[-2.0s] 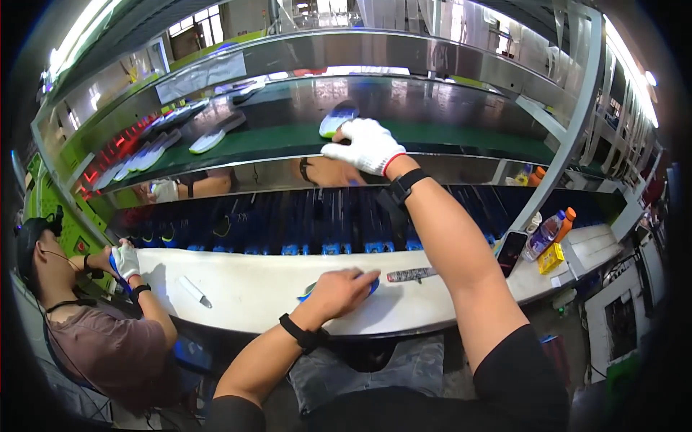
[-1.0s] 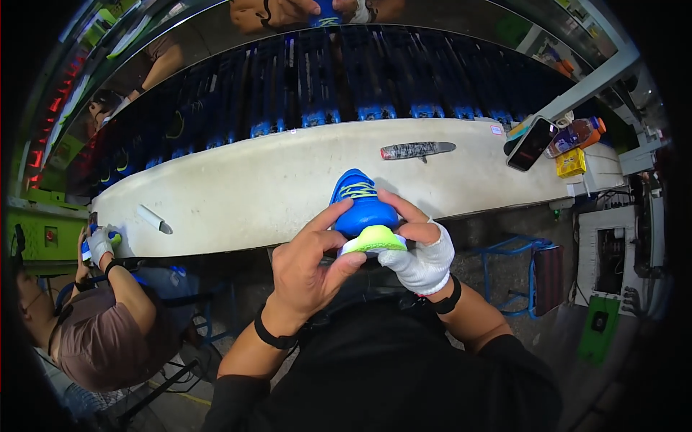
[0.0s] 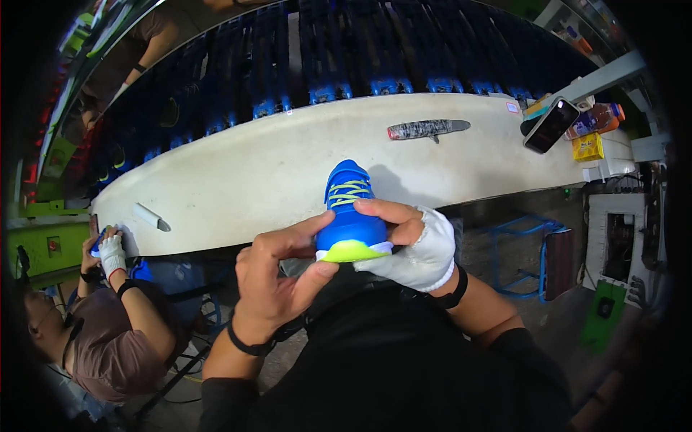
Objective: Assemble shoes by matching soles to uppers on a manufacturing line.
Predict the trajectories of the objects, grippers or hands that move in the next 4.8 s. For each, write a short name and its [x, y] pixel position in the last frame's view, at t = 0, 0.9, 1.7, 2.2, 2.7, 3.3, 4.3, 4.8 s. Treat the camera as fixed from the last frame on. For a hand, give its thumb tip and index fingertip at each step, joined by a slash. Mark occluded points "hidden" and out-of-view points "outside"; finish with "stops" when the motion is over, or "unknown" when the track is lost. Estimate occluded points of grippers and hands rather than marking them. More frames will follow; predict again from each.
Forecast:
blue shoe upper: [349, 207] [305, 220] [379, 219] [381, 222] [287, 199] [320, 183] [284, 251] [348, 237]
white and lime sole: [353, 253] [314, 247] [407, 260] [390, 260] [327, 188] [350, 171] [295, 280] [362, 277]
left hand: [346, 273]/[307, 234] [305, 269]/[275, 220] [386, 269]/[371, 263] [346, 256]/[341, 227] [304, 241]/[290, 165] [322, 215]/[303, 154] [288, 300]/[268, 253] [245, 137]/[208, 100]
right hand: [352, 263]/[393, 246] [339, 240]/[354, 207] [386, 287]/[408, 224] [396, 292]/[418, 243] [296, 250]/[298, 124] [357, 170]/[336, 116] [322, 268]/[325, 223] [340, 298]/[370, 218]

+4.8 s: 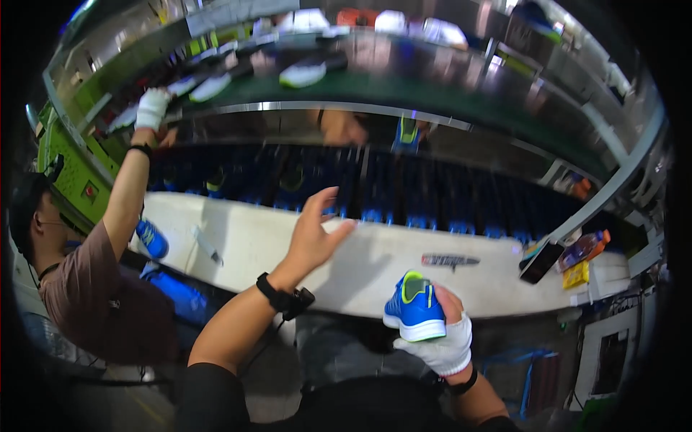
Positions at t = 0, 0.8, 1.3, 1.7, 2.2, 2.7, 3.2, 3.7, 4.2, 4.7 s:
blue shoe upper: [290, 184] [328, 188] [371, 240] [420, 257] [400, 273] [408, 286] [431, 287] [418, 288] [383, 289] [374, 296]
white and lime sole: [308, 72] [308, 72] [330, 70] [394, 99] [483, 285] [431, 311] [444, 310] [424, 310] [392, 307] [386, 313]
left hand: [350, 226]/[333, 188] [316, 177]/[312, 184] [366, 234]/[363, 218] [429, 256]/[440, 234] [385, 282]/[382, 264] [399, 315]/[382, 305] [437, 324]/[416, 310] [415, 319]/[391, 311] [385, 327]/[377, 278] [376, 328]/[371, 289]
right hand: [394, 348]/[435, 290] [400, 96]/[401, 77] [332, 97]/[341, 87] [428, 127]/[435, 120] [457, 282]/[450, 274] [414, 325]/[415, 309] [429, 329]/[448, 313] [417, 321]/[441, 314] [396, 322]/[409, 309] [392, 320]/[406, 314]

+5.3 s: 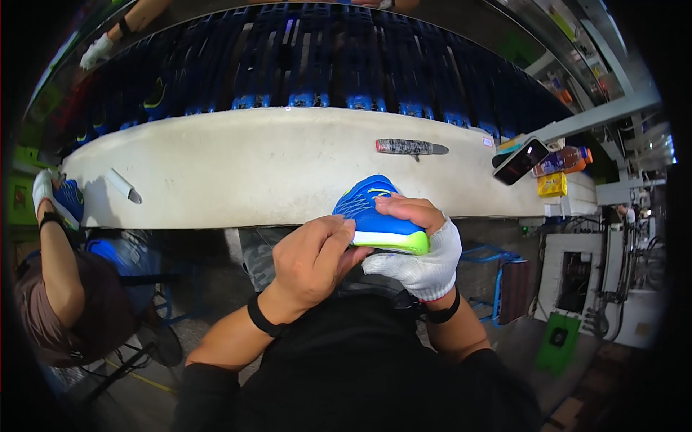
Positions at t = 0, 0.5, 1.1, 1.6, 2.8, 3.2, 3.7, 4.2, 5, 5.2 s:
blue shoe upper: [371, 210] [371, 222] [285, 193] [291, 157] [292, 235] [312, 209] hidden hidden hidden hidden
white and lime sole: [387, 242] [387, 263] [328, 195] [337, 154] [299, 267] [324, 231] hidden hidden hidden hidden
left hand: [358, 244]/[350, 223] [369, 264]/[343, 240] [290, 230]/[290, 157] [293, 192]/[281, 125] [291, 289]/[281, 228] [312, 269]/[293, 212] [312, 154]/[299, 124] [311, 156]/[305, 152] [309, 160]/[304, 157] [307, 163]/[302, 160]
right hand: [360, 266]/[388, 209] [375, 284]/[396, 242] [326, 241]/[323, 149] [364, 123]/[347, 91] [314, 261]/[328, 217] [351, 216]/[359, 173] unknown

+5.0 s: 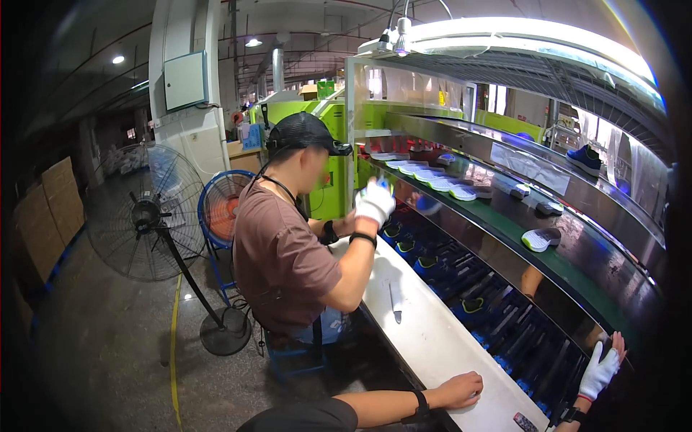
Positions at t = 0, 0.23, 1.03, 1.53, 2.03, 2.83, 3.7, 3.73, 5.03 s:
blue shoe upper: [471, 308] [471, 308] [471, 308] [470, 305] [495, 323] [478, 383] [541, 393] [540, 396] [501, 417]
white and lime sole: [540, 239] [540, 239] [540, 239] [540, 239] [540, 239] [540, 239] [555, 259] [557, 261] outside
left hand: [476, 397]/[475, 393] [474, 398]/[473, 394] [467, 402]/[472, 396] [467, 314]/[461, 290] [474, 317]/[469, 329] [453, 363]/[453, 357] [497, 425]/[525, 408] [495, 429]/[523, 411] outside/[470, 429]
right hand: [604, 347]/[617, 334] [604, 347]/[617, 334] [602, 343]/[617, 333] [597, 339]/[614, 328] [601, 345]/[616, 334] [560, 287]/[566, 282] [555, 276]/[565, 271] [560, 281]/[569, 275] outside

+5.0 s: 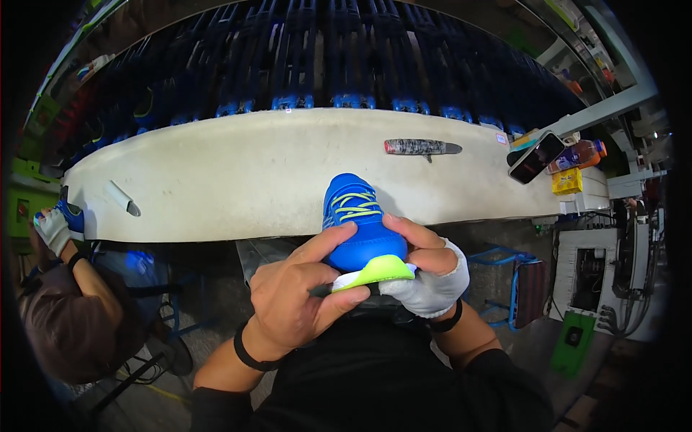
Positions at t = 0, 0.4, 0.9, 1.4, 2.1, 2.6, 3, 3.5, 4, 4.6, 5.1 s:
blue shoe upper: [358, 221] [346, 221] [298, 234] [322, 246] [375, 235] [385, 238] [303, 212] [280, 176] [392, 207] [337, 253] [297, 249]
white and lime sole: [373, 274] [350, 268] [299, 271] [332, 288] [402, 276] [388, 275] [353, 206] [330, 164] [421, 193] [350, 298] [303, 291]
left hand: [371, 292]/[330, 271] [342, 291]/[300, 248] [297, 308]/[274, 225] [322, 294]/[306, 241] [382, 291]/[363, 279] [322, 249]/[325, 221] [306, 243]/[305, 164] [293, 205]/[275, 139] [366, 224]/[371, 177] [354, 338]/[346, 249] [293, 313]/[298, 252]
right hand: [367, 290]/[403, 263] [343, 282]/[383, 262] [331, 270]/[350, 250] [345, 266]/[364, 222] [387, 304]/[422, 240] [432, 283]/[449, 234] [329, 261]/[328, 122] [349, 129]/[337, 97] [440, 179]/[393, 119] [345, 275]/[373, 241] [322, 286]/[332, 250]

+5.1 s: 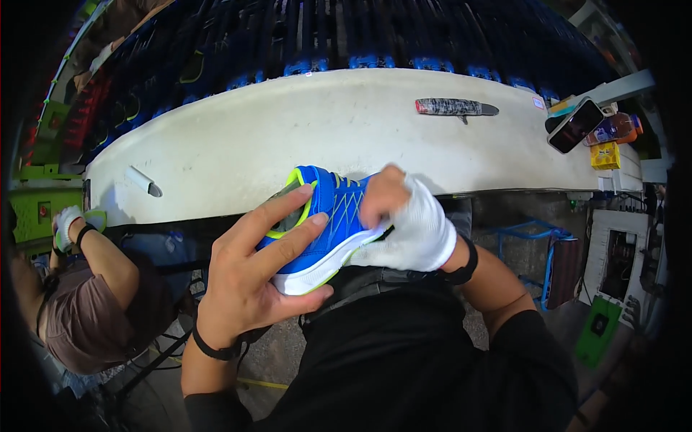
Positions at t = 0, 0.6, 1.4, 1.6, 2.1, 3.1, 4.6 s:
blue shoe upper: [322, 216] [347, 222] hidden hidden hidden hidden hidden
white and lime sole: [330, 262] [358, 283] hidden hidden hidden hidden hidden
blue shoe upper: [190, 69] [190, 69] [209, 66] [216, 69] [291, 119] [340, 175] [300, 180]
white and lime sole: hidden hidden hidden hidden hidden [382, 250] [310, 217]
left hand: [321, 287]/[325, 220] [357, 270]/[311, 147] [215, 65]/[209, 66] [199, 68]/[208, 70] [283, 111]/[278, 91] [343, 231]/[317, 207] [305, 250]/[268, 172]
right hand: [354, 257]/[364, 217] [383, 306]/[401, 189] unknown

